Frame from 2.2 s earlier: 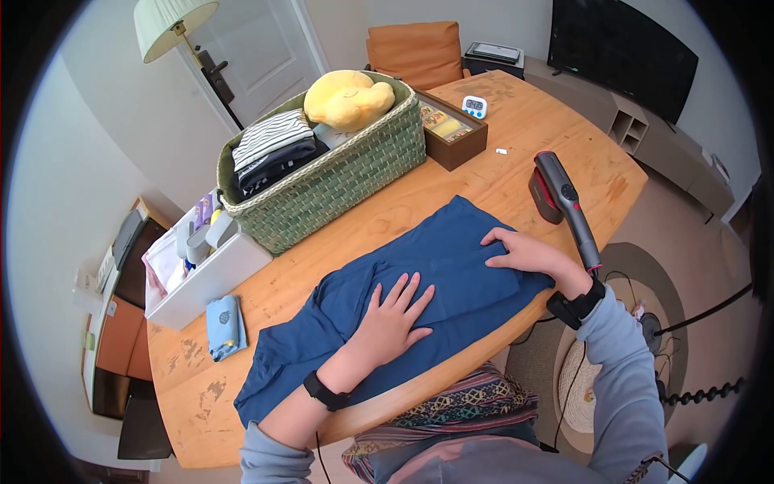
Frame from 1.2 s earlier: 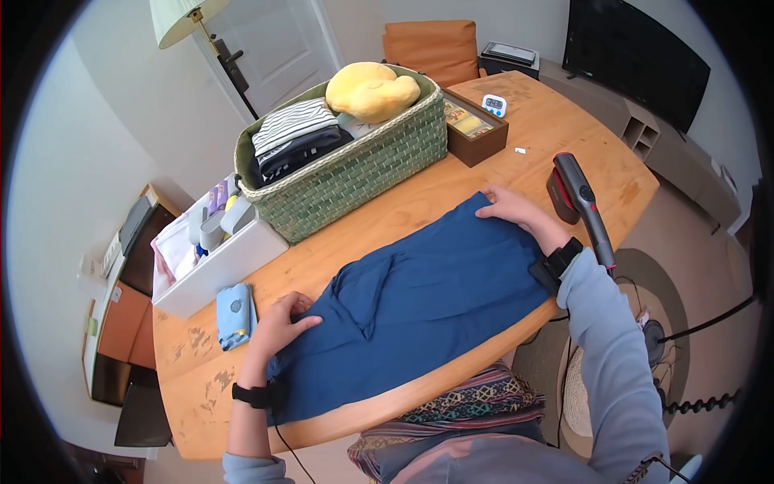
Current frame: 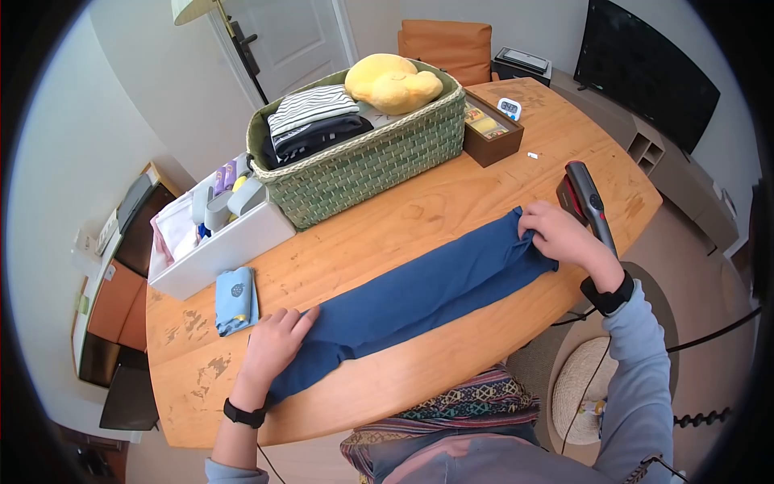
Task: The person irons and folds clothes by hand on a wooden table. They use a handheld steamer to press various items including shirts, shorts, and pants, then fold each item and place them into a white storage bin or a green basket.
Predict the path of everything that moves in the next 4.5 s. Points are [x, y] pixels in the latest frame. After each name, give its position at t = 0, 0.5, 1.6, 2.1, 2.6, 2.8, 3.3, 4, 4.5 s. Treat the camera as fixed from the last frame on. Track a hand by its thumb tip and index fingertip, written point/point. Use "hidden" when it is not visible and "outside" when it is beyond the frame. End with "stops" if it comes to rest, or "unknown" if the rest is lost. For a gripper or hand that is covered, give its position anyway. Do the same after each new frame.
left hand: [296, 334]/[314, 311] [293, 328]/[299, 304] [296, 331]/[303, 310] [298, 332]/[303, 310] [299, 333]/[303, 310] [299, 333]/[303, 310] [299, 337]/[310, 302] [309, 328]/[296, 312] [313, 350]/[295, 338]
right hand: [539, 236]/[528, 238] [529, 251]/[522, 244] [535, 235]/[529, 226] [537, 229]/[539, 223] [542, 228]/[542, 224] [539, 235]/[534, 220] [539, 239]/[532, 220] [533, 233]/[533, 199] [455, 304]/[437, 272]

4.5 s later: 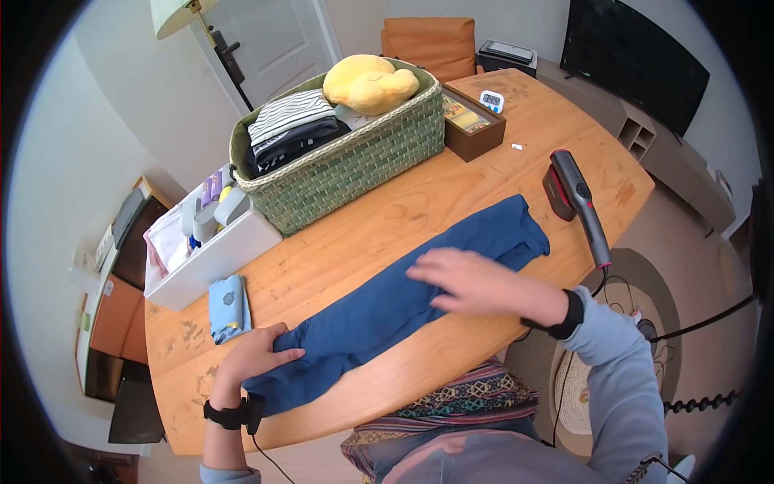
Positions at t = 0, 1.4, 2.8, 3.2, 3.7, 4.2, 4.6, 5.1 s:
dark blue shirt: [393, 305] [439, 300] [445, 307] [454, 288] [452, 295] [452, 305] [443, 292] [425, 302]
left hand: [302, 354]/[285, 343] [414, 293]/[416, 302] [414, 404]/[420, 375] [443, 295]/[432, 235] [437, 277]/[406, 234] [453, 282]/[426, 270] [419, 277]/[421, 272] [394, 270]/[397, 262]
right hand: [438, 302]/[418, 272] [486, 214]/[450, 223] [424, 346]/[412, 316] [445, 317]/[427, 317] [502, 293]/[492, 286] [468, 306]/[468, 278] [455, 319]/[455, 279] [439, 321]/[444, 285]

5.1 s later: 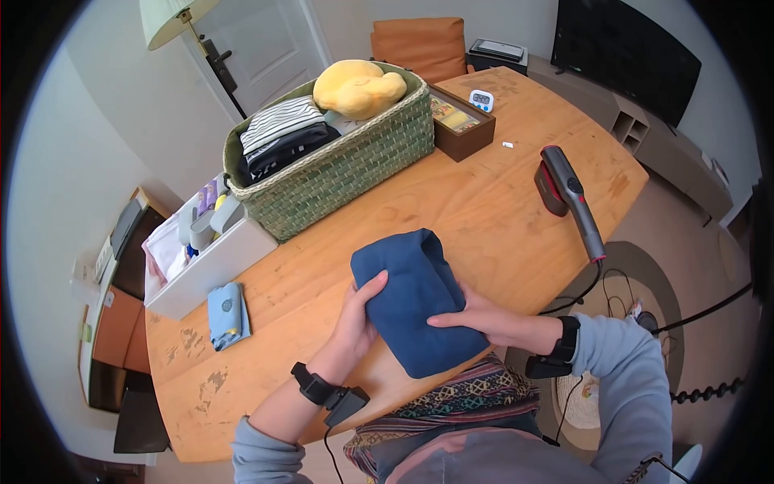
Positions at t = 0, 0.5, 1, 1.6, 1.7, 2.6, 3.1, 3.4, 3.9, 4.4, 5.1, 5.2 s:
dark blue shirt: [417, 302] [415, 340] [377, 349] [179, 359] [183, 364] [159, 349] stops
black and white striped garment: [281, 123] [281, 123] [281, 123] [281, 123] [281, 123] [281, 123] [289, 113] [284, 94] [364, 258] [370, 295] [386, 292] [384, 292]
left hand: [385, 272]/[389, 263] [367, 322]/[362, 285] [333, 332]/[326, 313] [154, 367]/[153, 357] [165, 374]/[165, 367] [244, 150]/[243, 131] [267, 135]/[269, 123] [251, 99]/[248, 95] [321, 264]/[330, 259] [346, 314]/[335, 289] [225, 317]/[216, 320] [234, 319]/[227, 316]
right hand: [432, 321]/[437, 285] [436, 342]/[402, 302] [397, 332]/[369, 291] [421, 274]/[407, 267] [422, 275]/[409, 270] [429, 285]/[415, 284] [428, 282]/[414, 287] [429, 282]/[413, 287] [408, 250]/[385, 268] [383, 292]/[385, 277] [400, 287]/[398, 270] [400, 287]/[398, 271]

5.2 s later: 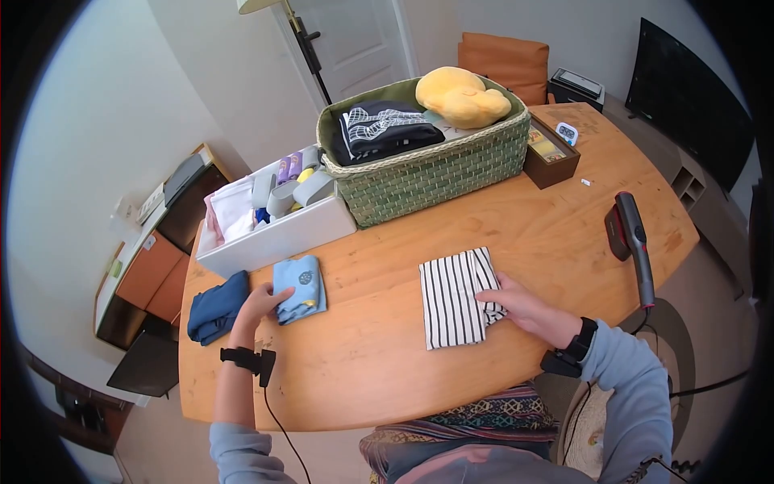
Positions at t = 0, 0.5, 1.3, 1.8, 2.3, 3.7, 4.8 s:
black and white striped garment: [460, 298] [486, 237] [468, 285] [450, 252] [373, 79] [384, 115] [384, 115]
folded light blue garment: [299, 288] [354, 295] [361, 288] [361, 288] [361, 288] [367, 290] [355, 300]
left hand: [295, 293]/[285, 288] [350, 298]/[351, 282] [406, 284]/[422, 287] [433, 241]/[426, 219] [358, 80]/[352, 74] [371, 305]/[363, 269] [347, 299]/[353, 294]
right hand: [477, 295]/[474, 280] [503, 242]/[506, 210] [495, 299]/[481, 284] [507, 316]/[485, 301] [527, 310]/[508, 288] [499, 328]/[480, 309] [432, 347]/[414, 312]

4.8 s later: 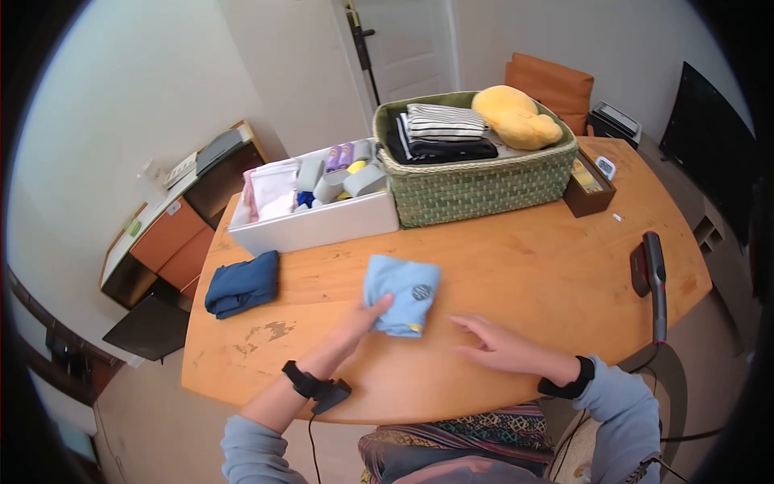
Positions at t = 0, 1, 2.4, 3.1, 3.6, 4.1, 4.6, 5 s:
folded light blue garment: [402, 295] [235, 276] [229, 282] stops
white garment: [276, 192] [276, 192] [276, 192] [274, 191] [253, 154] [380, 224] [481, 304] [538, 269]
left hand: [387, 294]/[390, 290] [234, 263]/[223, 251] [279, 215]/[251, 187] [270, 204]/[262, 204] [221, 165]/[216, 170] [297, 188]/[303, 176] [438, 325]/[427, 272] [493, 329]/[490, 275]
right hand: [463, 352]/[451, 316] [469, 347]/[458, 321] [479, 302]/[469, 302] [478, 302]/[468, 302] [480, 304]/[470, 303] [473, 301]/[456, 294] [514, 283]/[501, 268] [588, 241]/[553, 219]

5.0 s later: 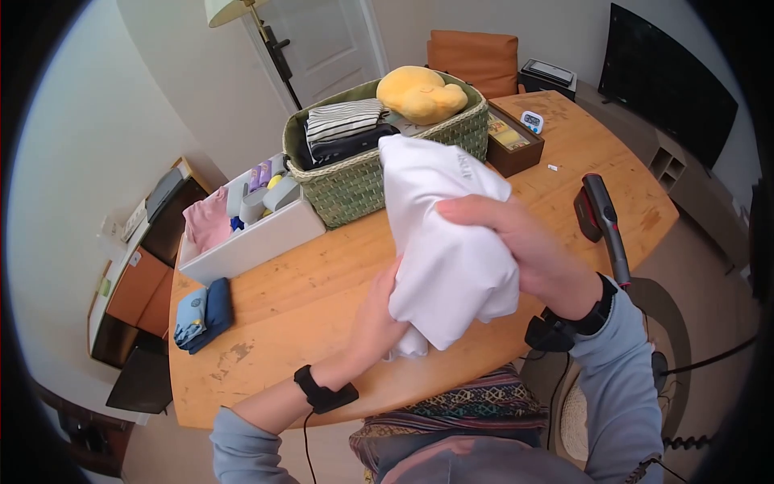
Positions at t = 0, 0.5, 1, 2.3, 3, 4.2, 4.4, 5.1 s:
white garment: [445, 242] [464, 222] [471, 224] [413, 306] [414, 309] [397, 302] [387, 308] [395, 290]
left hand: [420, 310]/[402, 258] [321, 266]/[329, 258] [340, 295]/[341, 279] [256, 330]/[250, 303] [253, 341]/[238, 315] [265, 361]/[258, 341] [261, 370]/[256, 350] [336, 370]/[338, 346]
right hand: [450, 206]/[421, 191] [548, 137]/[515, 132] [578, 126]/[546, 122] [568, 198]/[559, 199] [536, 268]/[552, 256] [484, 211]/[495, 198] [459, 215]/[464, 199] [523, 274]/[509, 249]

